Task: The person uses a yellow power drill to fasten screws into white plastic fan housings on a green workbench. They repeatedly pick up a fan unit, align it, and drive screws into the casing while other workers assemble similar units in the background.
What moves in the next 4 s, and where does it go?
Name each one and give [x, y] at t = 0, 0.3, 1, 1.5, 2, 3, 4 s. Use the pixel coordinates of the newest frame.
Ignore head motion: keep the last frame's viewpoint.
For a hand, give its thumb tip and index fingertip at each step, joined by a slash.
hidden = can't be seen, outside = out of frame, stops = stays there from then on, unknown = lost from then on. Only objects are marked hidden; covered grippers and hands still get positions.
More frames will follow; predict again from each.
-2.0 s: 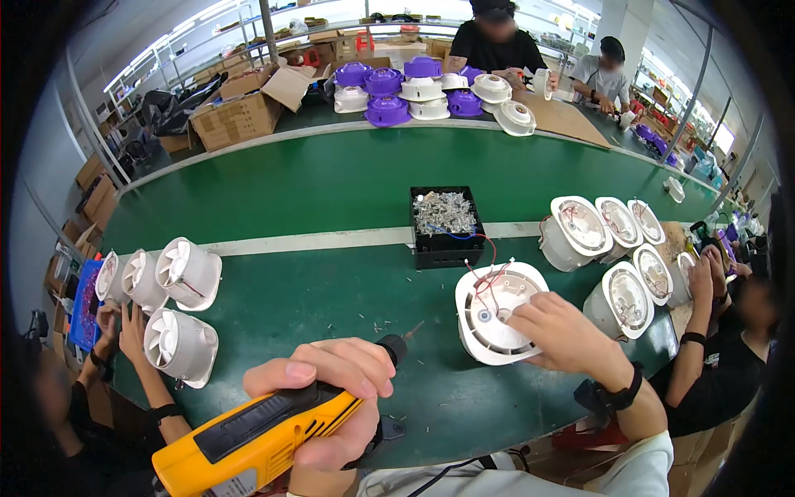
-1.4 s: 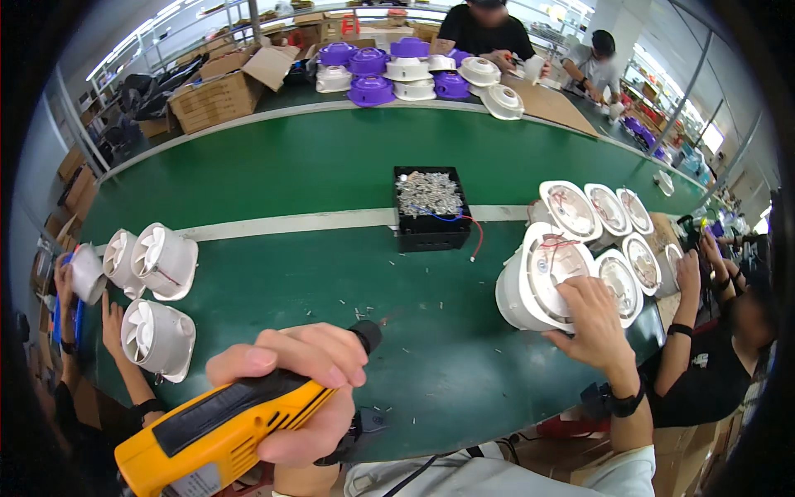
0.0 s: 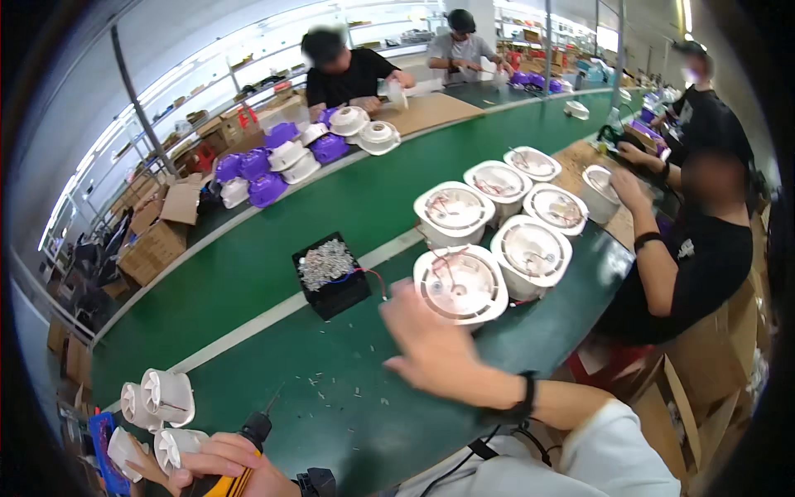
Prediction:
yellow power drill: [234, 475] [220, 464] [221, 454] outside outside outside [207, 413]
white plastic fan housing: [460, 288] [441, 294] [437, 271] stops
white plastic fan housing: [168, 396] [168, 396] [168, 396] [160, 389] [176, 383] [241, 340] [375, 370]
left hand: outside/[174, 460] [219, 479]/[204, 421] [239, 452]/[229, 412] outside/[209, 489] outside outside/[202, 492] [235, 429]/[233, 364]
right hand: [380, 368]/[381, 313] [430, 336]/[430, 288] [343, 346]/[323, 320] [177, 433]/[166, 404] [189, 410]/[177, 399] [249, 351]/[247, 332] [398, 407]/[384, 361]

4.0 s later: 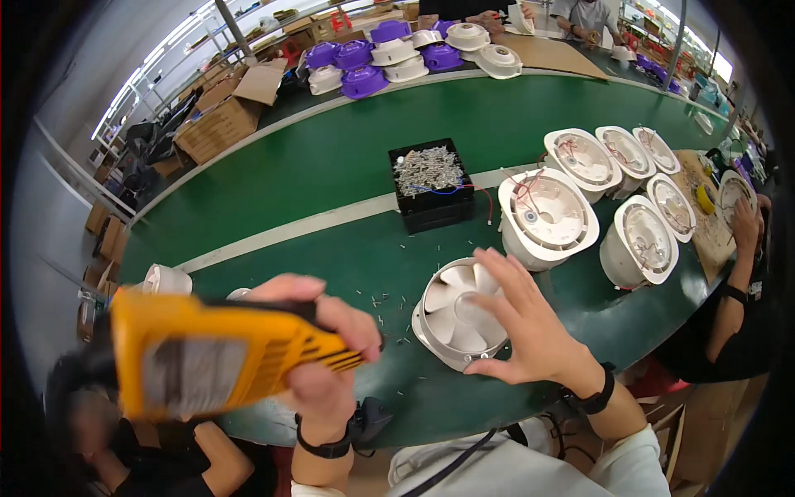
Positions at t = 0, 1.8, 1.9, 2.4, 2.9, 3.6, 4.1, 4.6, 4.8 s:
yellow power drill: [236, 354] [300, 224] [302, 223] [336, 218] [265, 258] [325, 298] [345, 284] [277, 295] [259, 298]
white plastic fan housing: [462, 314] [453, 305] [453, 305] [453, 307] [456, 303] [467, 292] stops
left hand: [281, 394]/[293, 276] [384, 276]/[364, 225] [385, 277]/[365, 225] [398, 262]/[374, 220] [332, 282]/[330, 224] [400, 343]/[400, 258] [432, 330]/[421, 264] [323, 328]/[344, 229] [289, 342]/[334, 241]
right hand: [472, 365]/[476, 306] [456, 349]/[450, 280] [457, 349]/[450, 281] [478, 349]/[459, 263] [485, 335]/[463, 251] [476, 331]/[478, 251] [476, 332]/[476, 253] [464, 326]/[478, 247] [459, 275]/[466, 230]

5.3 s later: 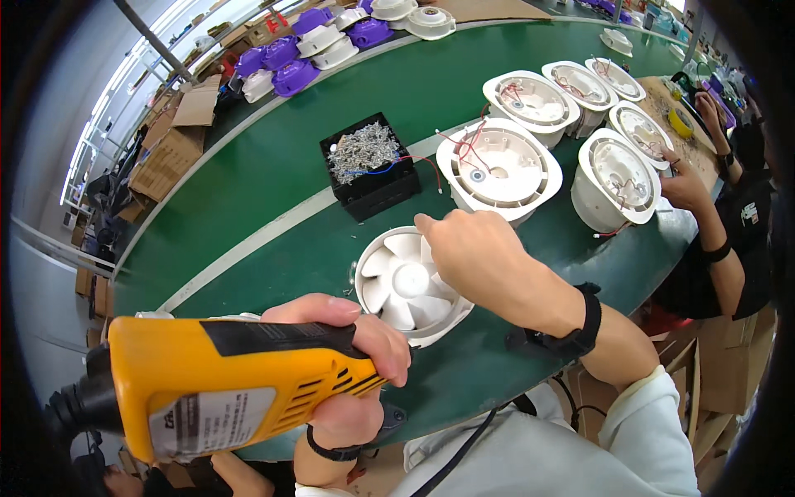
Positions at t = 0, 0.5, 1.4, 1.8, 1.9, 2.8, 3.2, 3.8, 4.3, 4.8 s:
yellow power drill: [242, 383] [247, 366] [254, 340] [211, 355] [171, 366] [239, 267] [188, 312] [247, 352] [263, 328] [189, 405]
white plastic fan housing: [414, 286] [411, 281] [411, 283] [412, 279] [415, 269] [419, 276] [411, 279] stops
left hand: [314, 430]/[334, 297] [322, 397]/[320, 278] [329, 375]/[332, 283] [282, 395]/[270, 270] [212, 407]/[220, 275] [294, 289]/[291, 233] [207, 344]/[251, 248] [325, 398]/[336, 278] [355, 362]/[351, 275] [250, 452]/[249, 301]
right hand: [445, 248]/[435, 228] [445, 245]/[437, 227] [444, 248]/[438, 228] [448, 245]/[444, 232] [460, 247]/[460, 236] [440, 232]/[439, 224] [437, 240]/[434, 229] [441, 244]/[439, 228] [441, 247]/[440, 234] [436, 238]/[442, 225]

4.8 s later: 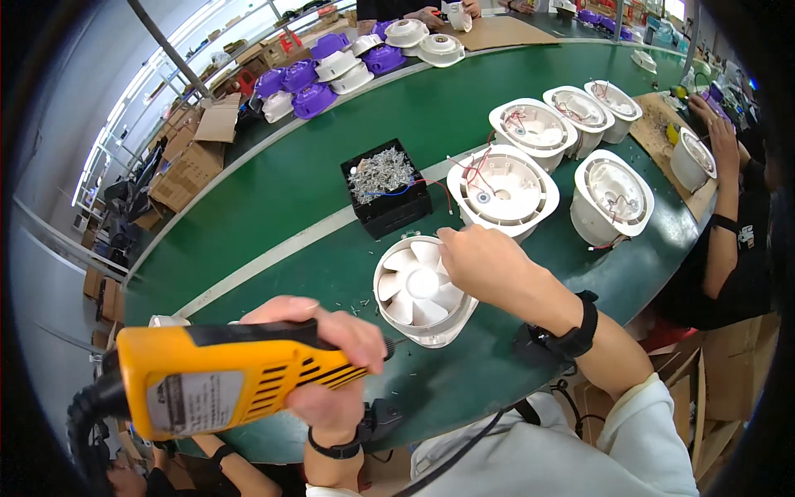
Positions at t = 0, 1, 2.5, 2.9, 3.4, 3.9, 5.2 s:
yellow power drill: [236, 375] [203, 404] [364, 268] [373, 272] [362, 298] [247, 429] [284, 411]
white plastic fan housing: [425, 290] [422, 290] [424, 310] [435, 308] [448, 299] [451, 312] [581, 261]
left hand: [293, 411]/[293, 294] [229, 423]/[233, 334] [380, 300]/[360, 282] [392, 306]/[371, 291] [388, 327]/[358, 298] [272, 407]/[229, 367] [274, 417]/[224, 372]
right hand: [448, 254]/[453, 242] [423, 234]/[436, 247] [436, 293]/[456, 305] [446, 294]/[466, 293] [467, 306]/[498, 237] [509, 370]/[495, 351] [583, 325]/[578, 292]

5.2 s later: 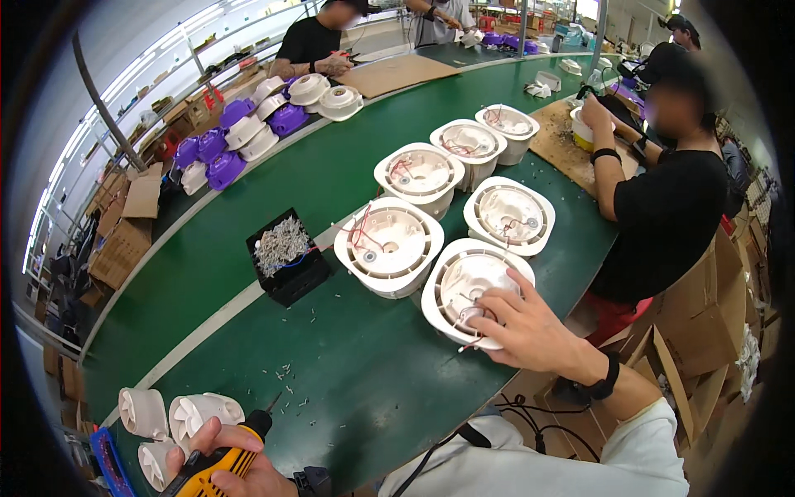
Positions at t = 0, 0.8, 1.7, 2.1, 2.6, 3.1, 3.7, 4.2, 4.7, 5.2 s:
yellow power drill: [221, 466] [200, 476] outside outside outside [161, 461] [191, 432] [190, 425] [195, 407] [169, 409]
white plastic fan housing: [478, 293] [502, 230] stops
white plastic fan housing: [205, 422] [205, 422] [199, 423] [223, 378] [436, 372] [350, 360] [337, 365] stops
left hand: [213, 471]/[170, 438] [223, 438]/[190, 420] outside/[207, 483] outside [199, 496]/[158, 449] [193, 464]/[159, 400] [215, 473]/[218, 376] [206, 471]/[215, 375] [219, 454]/[240, 368] [186, 444]/[193, 348]
right hand: [495, 351]/[478, 324] [409, 331]/[390, 291] [209, 422]/[203, 422] [265, 402]/[247, 394] [487, 406]/[482, 404] [382, 396]/[370, 392] [318, 363]/[297, 327] stops

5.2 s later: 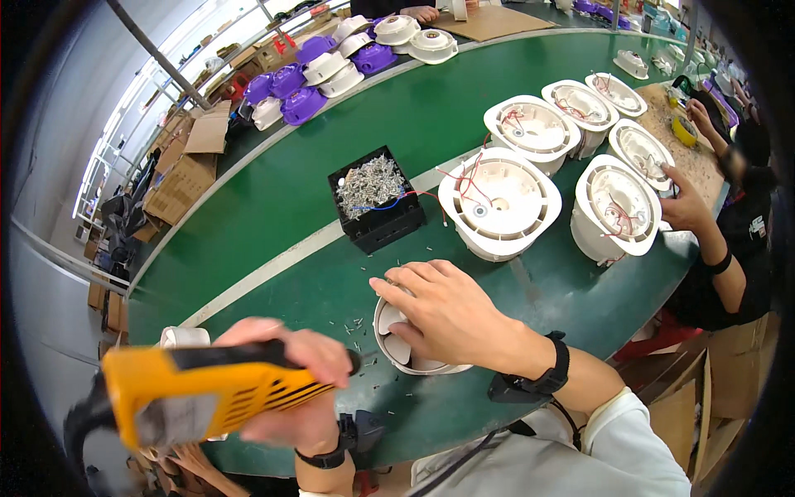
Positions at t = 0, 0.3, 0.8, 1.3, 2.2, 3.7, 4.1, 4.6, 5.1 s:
yellow power drill: [217, 391] [238, 329] [199, 348] [227, 385] [247, 380] [261, 420] [275, 417] [215, 381] [218, 404]
white plastic fan housing: [421, 327] [428, 328] [422, 327] [418, 318] [418, 317] [417, 316] [417, 317] [429, 311] [419, 319]
left hand: [236, 438]/[257, 310] [260, 368]/[292, 282] [218, 395]/[259, 296] [236, 445]/[293, 324] [277, 445]/[317, 330] [287, 485]/[326, 353] [365, 424]/[353, 356] [228, 423]/[269, 314] [250, 450]/[280, 342]
right hand: [400, 326]/[385, 284] [406, 294]/[395, 281] [426, 275]/[420, 269] [414, 267]/[400, 269] [420, 269]/[407, 269] [437, 282]/[425, 261] [425, 272]/[421, 262] [432, 270]/[413, 258] [432, 270]/[430, 252]

